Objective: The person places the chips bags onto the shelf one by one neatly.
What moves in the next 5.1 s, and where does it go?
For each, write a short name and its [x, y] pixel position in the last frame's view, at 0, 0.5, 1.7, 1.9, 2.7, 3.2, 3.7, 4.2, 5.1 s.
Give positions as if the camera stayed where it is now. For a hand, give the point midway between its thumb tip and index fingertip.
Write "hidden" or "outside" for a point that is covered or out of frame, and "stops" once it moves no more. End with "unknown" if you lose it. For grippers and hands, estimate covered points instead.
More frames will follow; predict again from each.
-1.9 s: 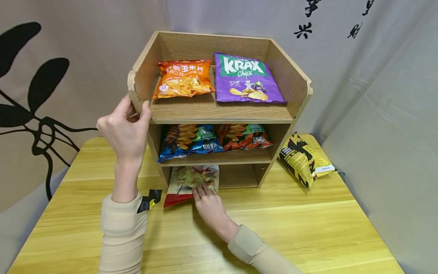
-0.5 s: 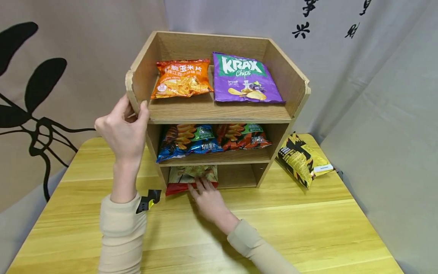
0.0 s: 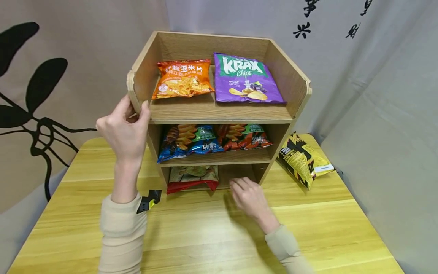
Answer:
black and yellow chips bag: [305, 159] [304, 158] [298, 161] [299, 162] [293, 168] [291, 171] [289, 174] [290, 175] [293, 176]
right hand: [226, 184] [296, 161] [304, 164] [303, 163] [299, 164] [301, 178] [295, 163] [290, 169] [295, 173]

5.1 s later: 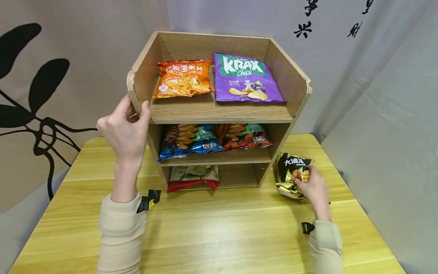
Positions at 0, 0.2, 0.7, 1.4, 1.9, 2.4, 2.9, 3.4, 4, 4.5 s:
black and yellow chips bag: [294, 176] [298, 182] [302, 205] [277, 206] [274, 202] [254, 187] [241, 183] [241, 187] [242, 187] [239, 182]
right hand: [296, 172] [300, 176] [304, 194] [281, 196] [280, 192] [259, 180] [240, 178] [234, 193] [236, 197] [232, 188]

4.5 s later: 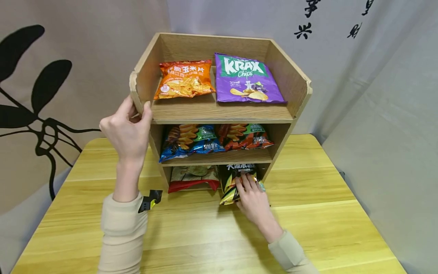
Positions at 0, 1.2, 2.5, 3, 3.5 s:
black and yellow chips bag: [240, 182] [241, 177] [240, 173] stops
right hand: [232, 188] [239, 189] [235, 179] stops

